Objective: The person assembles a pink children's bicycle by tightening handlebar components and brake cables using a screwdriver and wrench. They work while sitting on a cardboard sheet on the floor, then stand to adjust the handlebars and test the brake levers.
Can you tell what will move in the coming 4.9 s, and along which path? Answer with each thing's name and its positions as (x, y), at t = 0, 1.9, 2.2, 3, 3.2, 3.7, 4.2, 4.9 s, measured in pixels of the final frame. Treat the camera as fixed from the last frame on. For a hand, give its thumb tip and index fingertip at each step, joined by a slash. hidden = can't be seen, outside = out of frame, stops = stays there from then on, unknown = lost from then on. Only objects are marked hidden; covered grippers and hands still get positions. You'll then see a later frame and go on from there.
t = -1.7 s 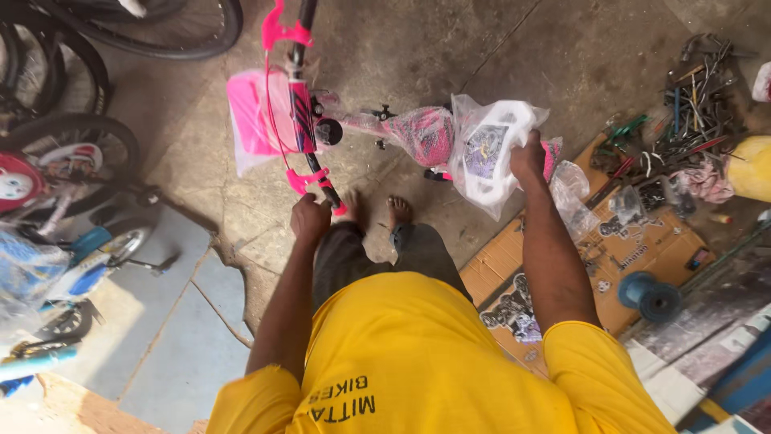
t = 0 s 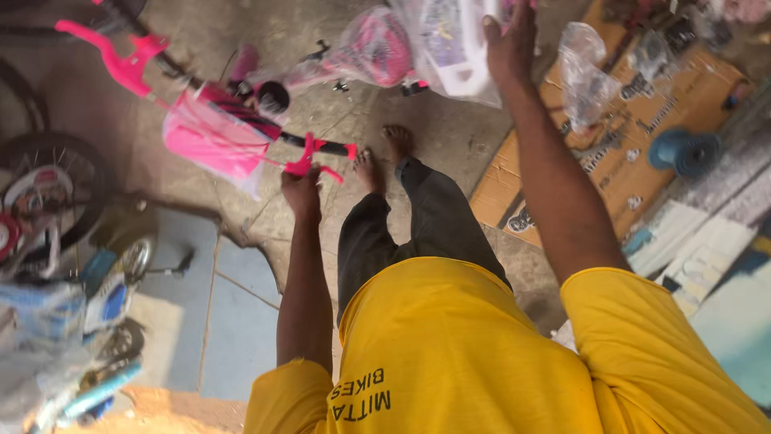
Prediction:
pink children's bicycle: (319, 70) (309, 48) (309, 48) (309, 48) (309, 48) (309, 48) (351, 53) (353, 58)
red T-handle socket wrench: hidden hidden (607, 135) (633, 146) (537, 171) (365, 163) (353, 142) (327, 128)
left hand: (314, 160)/(295, 157) (527, 201)/(521, 196) (525, 181)/(524, 176) (593, 145)/(585, 140) (479, 171)/(476, 170) (313, 184)/(308, 176) (309, 125)/(314, 117) (306, 137)/(314, 115)

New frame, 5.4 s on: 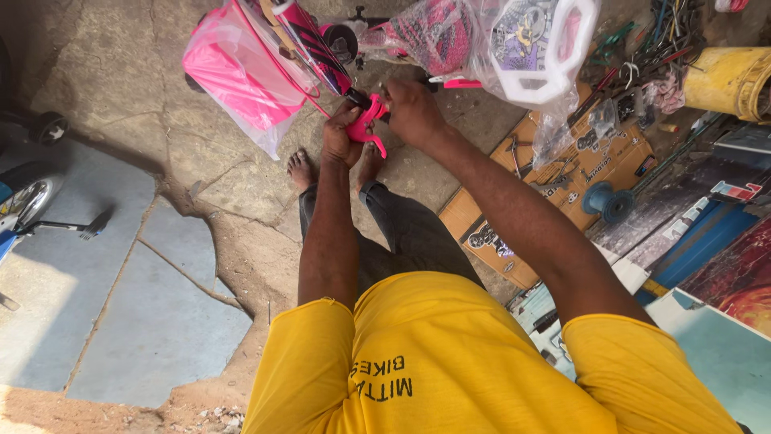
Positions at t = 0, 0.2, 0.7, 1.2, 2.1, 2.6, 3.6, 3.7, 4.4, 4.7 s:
pink children's bicycle: (379, 42) (381, 41) (382, 41) (384, 40) (385, 41) (379, 39) (358, 37) (361, 40) (370, 41) (372, 45)
red T-handle socket wrench: (385, 99) (395, 97) (407, 87) (398, 105) (396, 108) (396, 109) (388, 111) (383, 112) (386, 116) (388, 118)
left hand: (360, 100)/(370, 80) (359, 99)/(370, 81) (359, 102)/(372, 83) (359, 100)/(370, 84) (352, 97)/(351, 92) (389, 106)/(379, 80) (387, 103)/(391, 89) stops
right hand: (382, 105)/(376, 91) (381, 98)/(381, 88) (410, 122)/(398, 104) (385, 99)/(395, 111) (402, 115)/(400, 98) (390, 100)/(391, 96) (390, 122)/(390, 108) (386, 122)/(386, 108) (392, 123)/(393, 108) (385, 97)/(391, 115)

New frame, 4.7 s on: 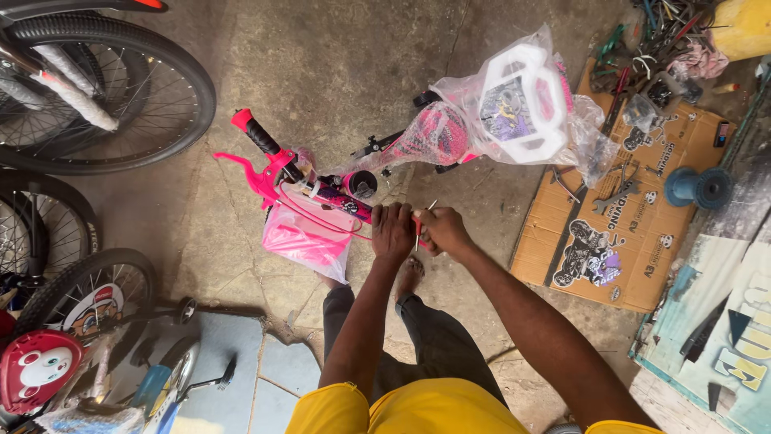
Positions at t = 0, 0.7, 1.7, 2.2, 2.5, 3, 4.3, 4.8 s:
pink children's bicycle: (392, 157) (395, 158) (396, 160) (399, 162) (397, 163) (402, 164) (372, 166) (368, 153)
red T-handle socket wrench: (419, 225) (421, 224) (420, 225) (420, 226) (420, 224) (421, 222) (309, 165) (316, 164)
left hand: (414, 213)/(411, 201) (415, 212)/(412, 201) (416, 213)/(416, 196) (415, 212)/(413, 200) (417, 214)/(415, 198) (416, 209)/(415, 197) (298, 163)/(303, 143) (295, 180)/(303, 157)
right hand: (410, 212)/(421, 222) (419, 226)/(419, 220) (422, 233)/(418, 220) (406, 203)/(420, 217) (421, 234)/(416, 218) (405, 194)/(407, 214) (312, 155)/(313, 147) (322, 158)/(325, 147)

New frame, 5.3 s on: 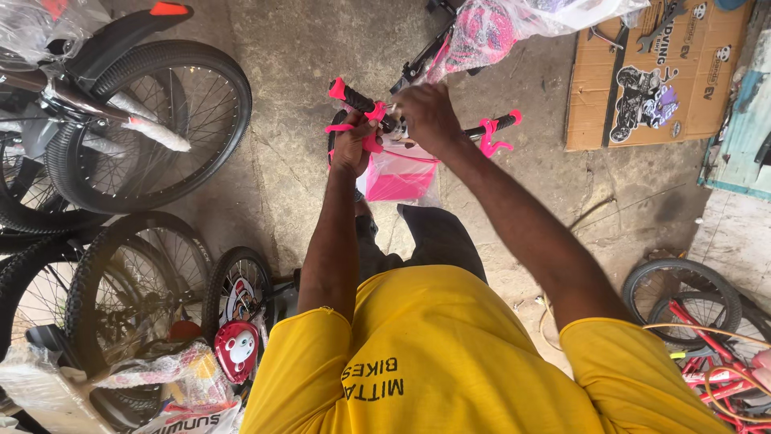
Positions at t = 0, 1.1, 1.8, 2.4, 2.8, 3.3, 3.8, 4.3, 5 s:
pink children's bicycle: (431, 75) (427, 76) (416, 88) (436, 89) (430, 90) (420, 99) (431, 91) (427, 94) (434, 106)
red T-handle socket wrench: (395, 108) (395, 111) (405, 124) (408, 129) (394, 131) (399, 140) (391, 122) (380, 119) (393, 146)
left hand: (379, 113)/(377, 99) (384, 112)/(385, 89) (358, 131)/(351, 110) (376, 115)/(369, 112) (375, 132)/(377, 123) (391, 133)/(401, 128) (389, 136)/(389, 121) (371, 134)/(377, 129) (386, 162)/(384, 155)
right hand: (401, 104)/(390, 94) (396, 114)/(402, 111) (406, 136)/(401, 124) (406, 129)/(406, 122) (403, 139)/(400, 130) (403, 145)/(408, 141) (391, 141)/(390, 134) (383, 142)/(380, 136) (382, 160)/(390, 149)

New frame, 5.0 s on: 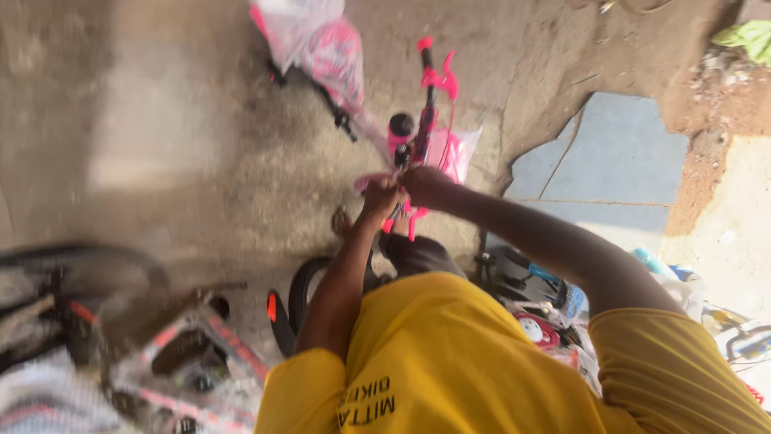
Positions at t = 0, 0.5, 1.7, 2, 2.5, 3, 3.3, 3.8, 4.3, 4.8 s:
pink children's bicycle: (373, 133) (384, 129) (382, 125) (381, 124) (379, 125) (377, 123) (378, 125) (381, 129) (387, 138) (416, 137)
red T-handle socket wrench: (399, 181) (411, 178) (413, 176) (415, 169) (415, 173) (412, 165) (412, 174) (410, 186) (454, 195) (494, 204)
left hand: (411, 191)/(404, 190) (415, 183)/(413, 176) (418, 181)/(412, 182) (414, 182)/(410, 177) (415, 181)/(413, 175) (415, 181)/(410, 180) (416, 180)/(412, 179) (415, 186)/(411, 184) (413, 193)/(411, 191) (457, 213)/(454, 202)
right hand: (408, 194)/(401, 184) (413, 181)/(417, 176) (410, 190)/(414, 192) (411, 188)/(416, 179) (410, 176)/(418, 178) (396, 182)/(413, 186) (407, 162)/(417, 166) (420, 190)/(423, 183) (400, 186)/(397, 177) (489, 205)/(485, 206)

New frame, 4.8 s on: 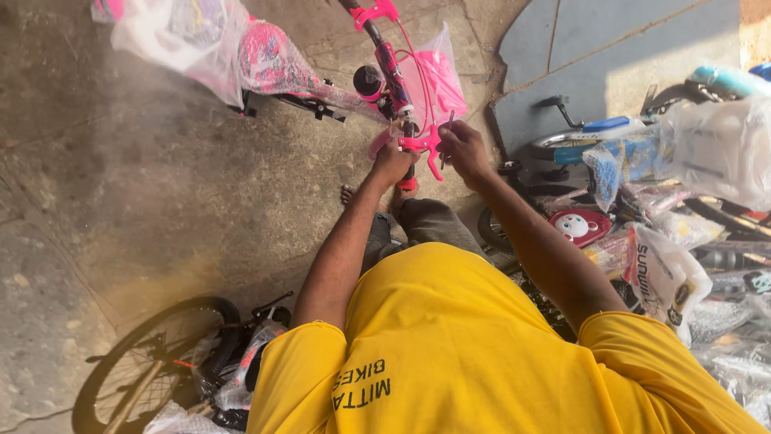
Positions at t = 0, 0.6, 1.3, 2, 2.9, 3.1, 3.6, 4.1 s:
pink children's bicycle: (340, 99) (383, 100) (392, 65) (399, 57) (384, 40) (395, 45) (427, 58) (427, 71)
red T-handle socket wrench: (447, 128) (418, 111) (334, 71) (348, 60) hidden hidden hidden hidden
left hand: (419, 154)/(414, 142) (367, 121)/(368, 118) (222, 101)/(225, 105) (220, 30)/(216, 27) outside outside outside outside/(452, 2)
right hand: (441, 132)/(439, 135) (411, 115)/(409, 106) (332, 63)/(336, 59) (344, 48)/(352, 45) (326, 62)/(309, 63) (335, 57)/(319, 70) (332, 71)/(320, 83) (329, 98)/(312, 102)

